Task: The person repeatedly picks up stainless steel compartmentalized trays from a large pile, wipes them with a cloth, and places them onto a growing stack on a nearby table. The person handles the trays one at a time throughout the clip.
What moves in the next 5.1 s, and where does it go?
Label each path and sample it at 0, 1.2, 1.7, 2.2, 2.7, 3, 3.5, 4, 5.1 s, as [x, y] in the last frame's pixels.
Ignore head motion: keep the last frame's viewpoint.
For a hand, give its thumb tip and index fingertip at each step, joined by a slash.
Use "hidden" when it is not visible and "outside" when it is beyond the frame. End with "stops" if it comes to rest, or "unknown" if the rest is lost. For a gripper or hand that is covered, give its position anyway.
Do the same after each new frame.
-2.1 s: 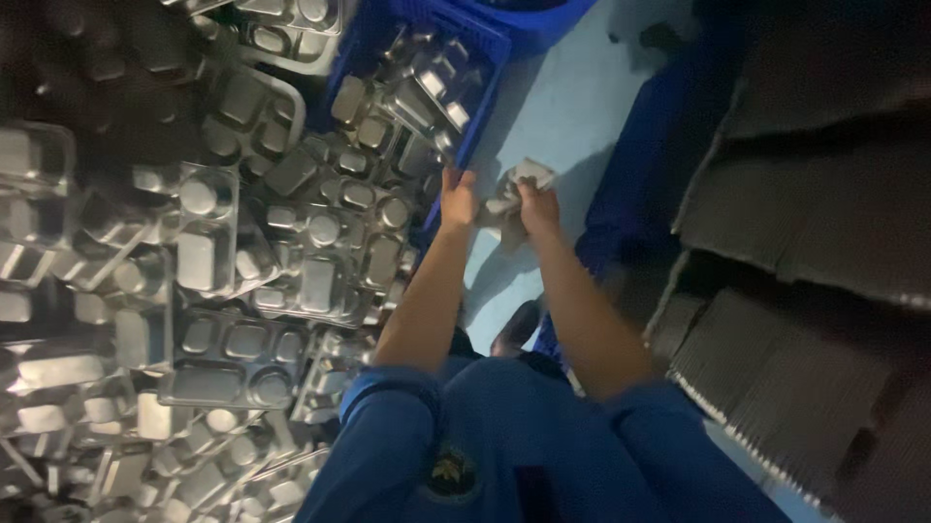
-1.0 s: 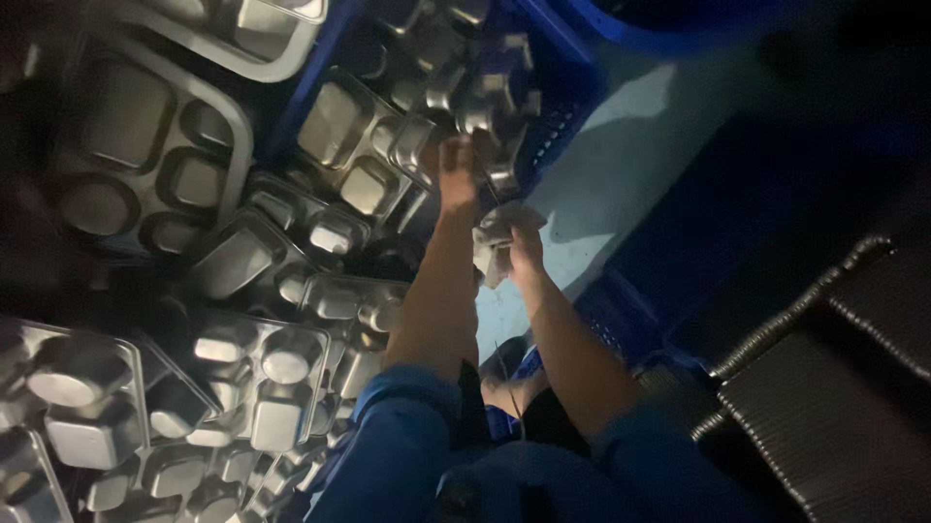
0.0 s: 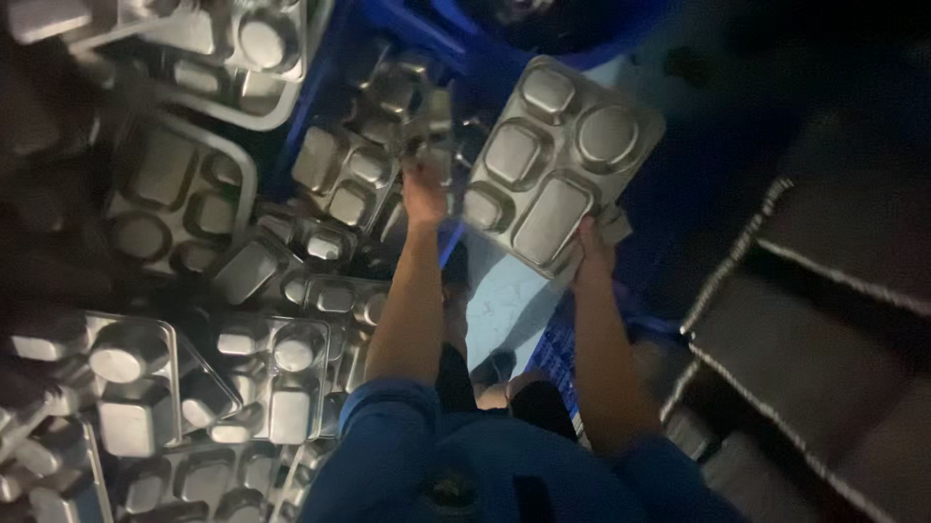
grey wiping cloth: [608, 232] outside outside outside outside outside outside outside outside
steel compartment tray: [560, 164] outside outside outside outside outside outside outside outside
left hand: [436, 171]/[424, 150] outside outside outside outside outside outside outside outside
right hand: [579, 220]/[593, 207] outside outside outside outside outside outside outside outside

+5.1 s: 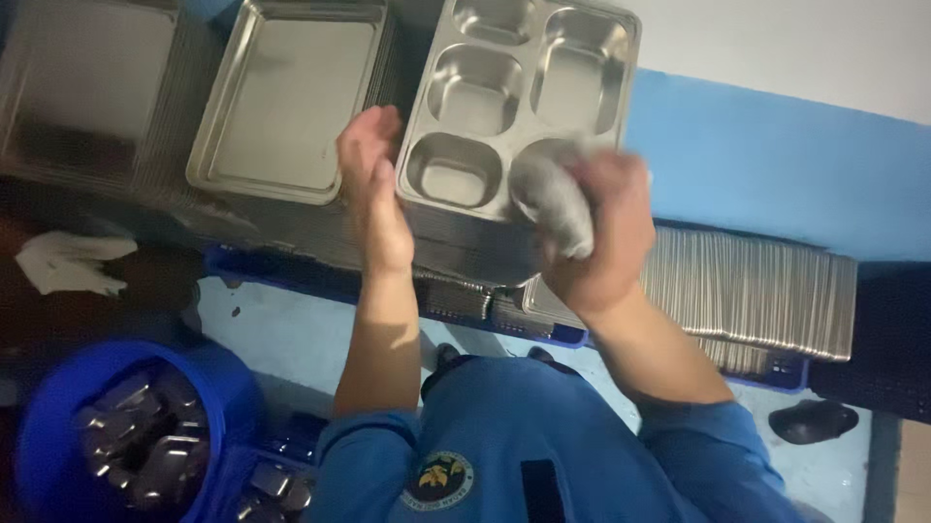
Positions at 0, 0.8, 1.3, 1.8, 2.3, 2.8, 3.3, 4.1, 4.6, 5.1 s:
grey wiping cloth: [560, 200] [570, 173] [627, 35] [610, 85] [523, 374] outside outside outside outside outside
left hand: [389, 166]/[377, 112] [482, 194]/[464, 138] [583, 257]/[567, 232] [586, 241]/[568, 204] [510, 419]/[447, 372] outside outside outside outside outside
right hand: [510, 205]/[527, 155] [512, 246]/[536, 190] [544, 104]/[576, 67] [595, 95]/[598, 75] [541, 334]/[495, 308] outside/[367, 518] outside outside outside outside

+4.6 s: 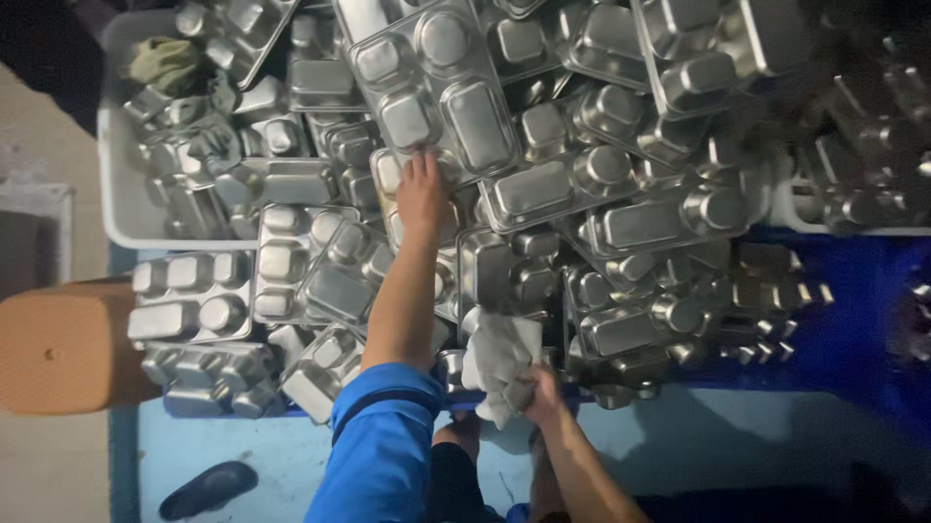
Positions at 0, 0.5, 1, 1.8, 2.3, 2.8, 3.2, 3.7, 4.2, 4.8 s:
grey wiping cloth: [500, 360] [612, 294] [677, 436] outside outside [712, 438] outside outside outside outside
steel compartment tray: [429, 90] [527, 157] outside outside outside [818, 427] outside outside outside outside
left hand: [437, 182]/[430, 149] [483, 265]/[485, 217] [563, 374]/[548, 304] [614, 456]/[632, 392] [659, 511]/[652, 411] [599, 379]/[607, 346] [646, 373]/[693, 346] outside outside outside
right hand: [525, 360]/[510, 351] [659, 302]/[636, 287] [683, 464]/[680, 441] outside outside [697, 451]/[702, 434] outside outside outside outside

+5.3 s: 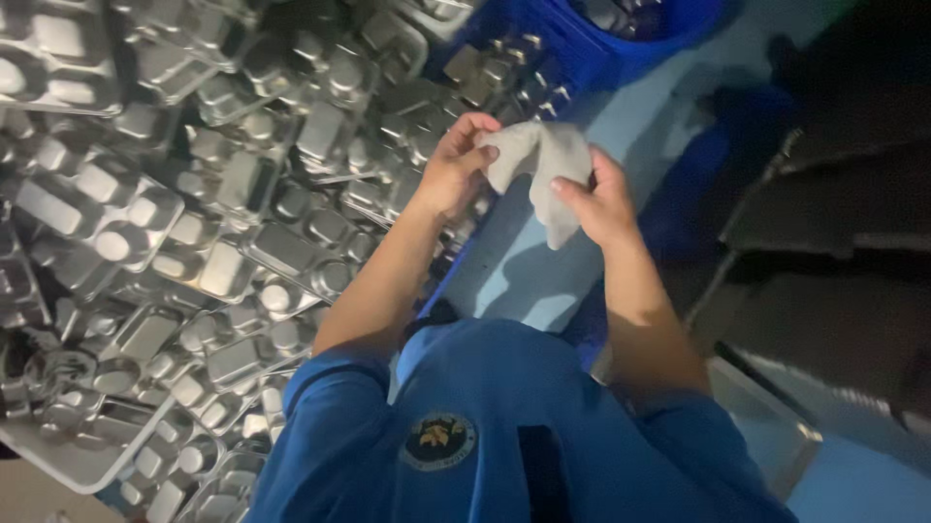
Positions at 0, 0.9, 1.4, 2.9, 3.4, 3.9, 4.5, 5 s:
grey wiping cloth: [541, 167] [467, 108] [496, 92] [404, 118] [484, 172] [442, 200] [403, 265] [417, 247]
steel compartment tray: [303, 240] [303, 240] [303, 240] [303, 240] [303, 240] [303, 240] [303, 240] [322, 242]
left hand: [497, 156]/[498, 125] [429, 122]/[436, 120] [445, 109]/[448, 99] [411, 180]/[378, 156] [472, 217]/[457, 217] [489, 199]/[474, 195] [331, 287]/[325, 296] [342, 277]/[336, 298]
right hand: [556, 182]/[558, 148] [473, 66]/[475, 53] [516, 54]/[507, 41] [479, 105]/[448, 85] [470, 151]/[457, 136] [455, 185]/[452, 204] [413, 248]/[411, 250] [427, 242]/[423, 242]

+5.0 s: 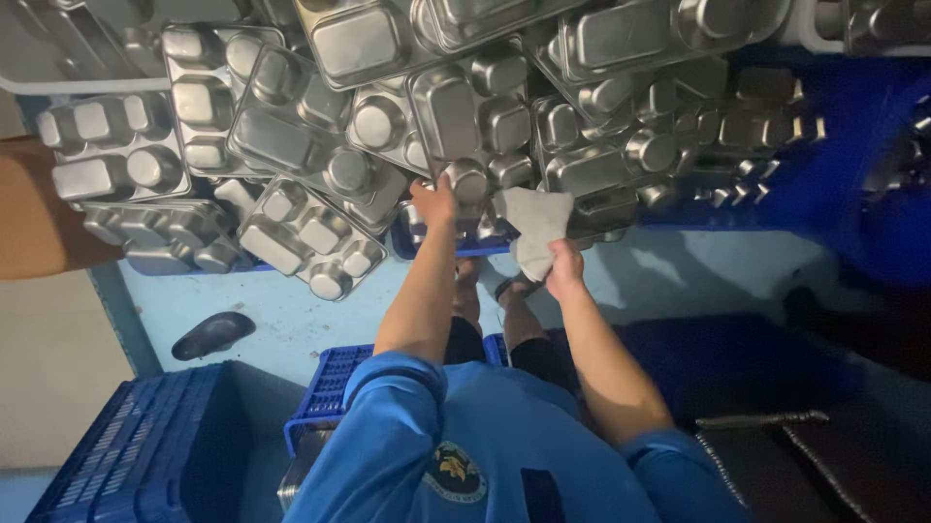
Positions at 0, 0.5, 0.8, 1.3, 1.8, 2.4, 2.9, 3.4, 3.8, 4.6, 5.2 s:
grey wiping cloth: [535, 225] [543, 226] [598, 261] [838, 417] [766, 458] [753, 336] [814, 421] [748, 378] [773, 510] [693, 317] [739, 349]
steel compartment tray: [470, 128] [511, 142] [556, 209] outside [871, 396] outside [841, 504] [768, 386] [862, 472] [702, 349] [785, 380]
left hand: [444, 165]/[415, 172] [493, 195]/[493, 198] [603, 294]/[581, 244] [737, 478]/[765, 350] [643, 418]/[709, 319] outside/[596, 393] [643, 486]/[716, 384] [561, 388]/[623, 295] [674, 456]/[739, 362] [529, 355]/[572, 273] [650, 419]/[701, 314]
right hand: [549, 236]/[543, 225] [553, 233]/[543, 214] [588, 227]/[562, 222] [764, 451]/[772, 432] [698, 488]/[724, 486] [823, 361]/[800, 336] [732, 452]/[737, 433] [808, 409]/[769, 351] outside [716, 336]/[702, 330] [735, 378]/[733, 341]

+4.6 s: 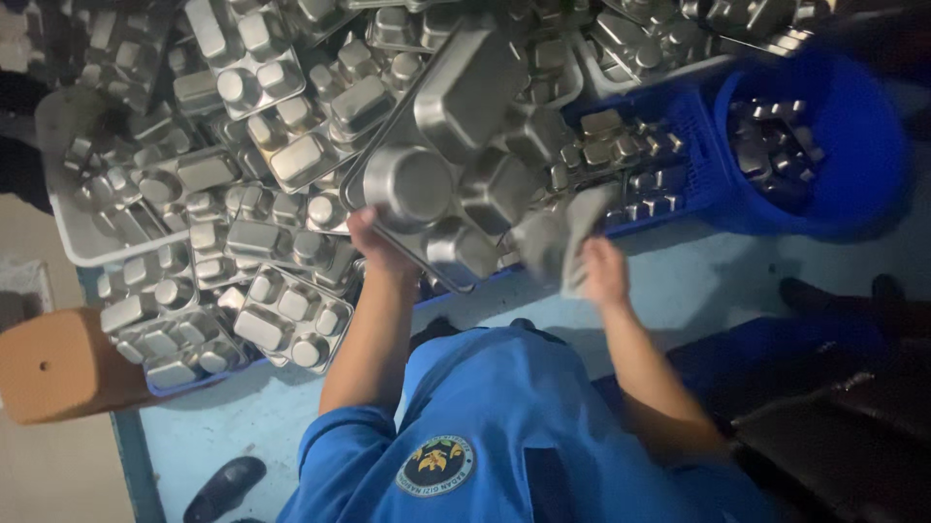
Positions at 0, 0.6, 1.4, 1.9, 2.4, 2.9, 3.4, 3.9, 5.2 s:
grey wiping cloth: [564, 237] [552, 204] [656, 188] [700, 268] outside outside [715, 481] outside outside
steel compartment tray: [454, 157] [513, 160] [531, 178] [630, 211] [821, 275] [882, 402] outside outside outside
left hand: [367, 212]/[395, 173] [481, 247]/[493, 176] [435, 218]/[477, 167] [565, 191]/[608, 171] [684, 207]/[724, 185] [906, 330]/outside outside outside outside
right hand: [587, 243]/[579, 246] [559, 224]/[550, 204] [650, 199]/[647, 181] [655, 308]/[658, 294] outside outside outside outside outside

